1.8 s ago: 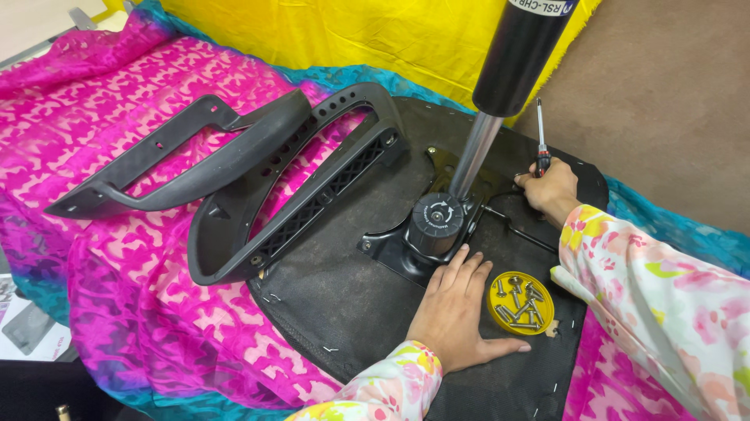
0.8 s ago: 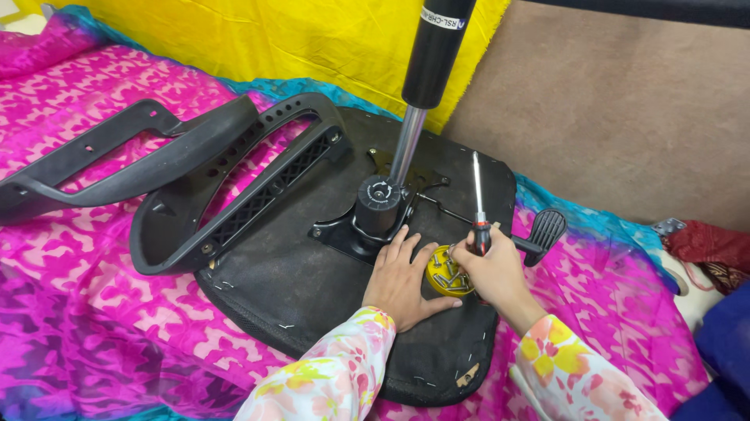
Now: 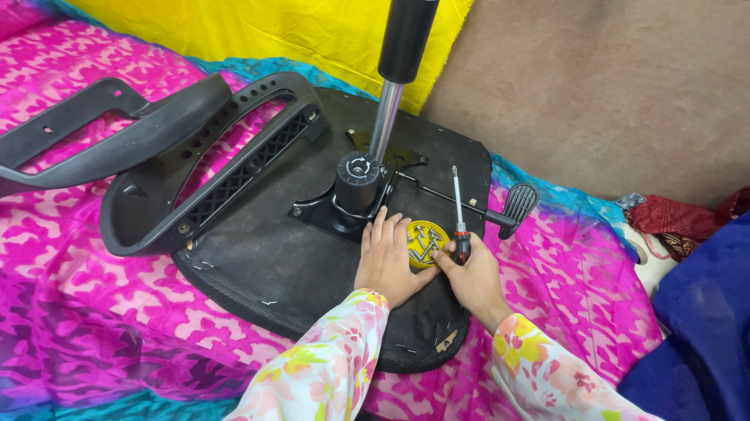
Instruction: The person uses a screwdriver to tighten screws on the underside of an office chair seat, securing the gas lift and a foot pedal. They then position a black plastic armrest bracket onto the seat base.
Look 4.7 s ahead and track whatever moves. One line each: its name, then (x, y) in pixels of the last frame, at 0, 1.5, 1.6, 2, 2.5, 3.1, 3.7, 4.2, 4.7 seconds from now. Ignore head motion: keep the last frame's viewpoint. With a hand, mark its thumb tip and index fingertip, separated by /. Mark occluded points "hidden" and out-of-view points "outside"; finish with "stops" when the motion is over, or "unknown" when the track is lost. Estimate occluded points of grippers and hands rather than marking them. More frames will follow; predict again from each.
screwdriver with red and black handle: (459, 225) (483, 324) (484, 322) (396, 301) (331, 268) (323, 241) (316, 220) (321, 221) (312, 176)
black plastic armrest with row of holes: (229, 175) (229, 175) (229, 175) (229, 175) (248, 166) (243, 170) (236, 141) (238, 143) (231, 141)
left hand: (435, 268)/(405, 217) (410, 353)/(345, 286) (407, 353)/(347, 288) (340, 316)/(302, 268) (229, 244)/(195, 193) (214, 226)/(185, 218) (199, 191)/(175, 181) (201, 191)/(180, 182) (208, 187)/(181, 166)
right hand: (435, 254)/(451, 252) (459, 361)/(471, 347) (458, 359)/(470, 346) (399, 340)/(402, 324) (335, 301)/(336, 286) (323, 266)/(326, 260) (316, 247)/(323, 244) (321, 246)/(326, 244) (338, 192)/(334, 170)

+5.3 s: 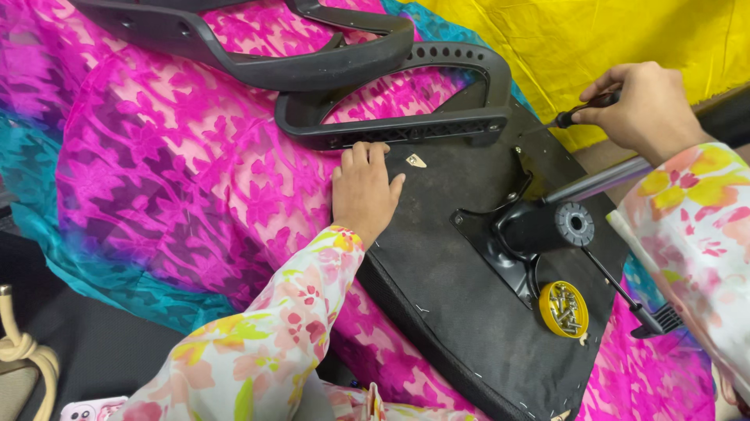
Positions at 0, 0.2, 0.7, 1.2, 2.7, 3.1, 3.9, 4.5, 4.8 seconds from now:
screwdriver with red and black handle: (562, 120) (568, 126) (575, 128) (572, 131) (577, 126) (575, 124) (579, 129) (579, 126) (583, 133)
left hand: (401, 178)/(385, 149) (406, 176)/(386, 149) (408, 175)/(401, 149) (414, 176)/(403, 155) stops
right hand: (577, 119)/(593, 104) (589, 118)/(607, 100) (597, 117)/(617, 109) (591, 115)/(611, 112) (605, 112)/(607, 97) (597, 106)/(606, 93) (607, 98)/(623, 108) (602, 103)/(612, 100) (607, 99)/(630, 107)

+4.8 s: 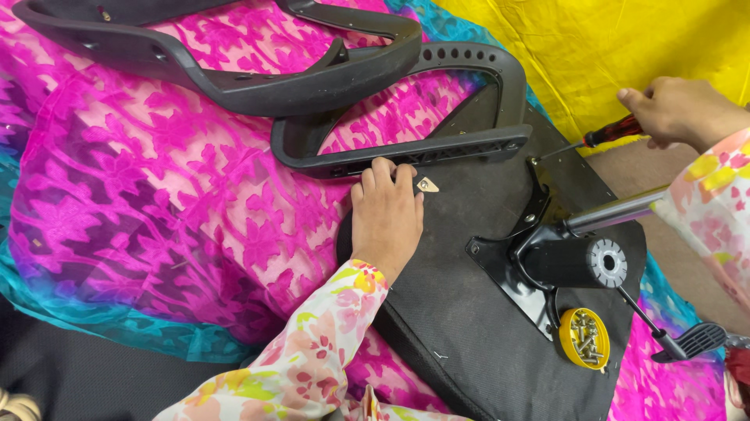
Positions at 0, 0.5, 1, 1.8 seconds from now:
right hand: (620, 105)/(643, 114) (621, 109)/(638, 118) (611, 102)/(629, 104) (613, 104)/(635, 108)

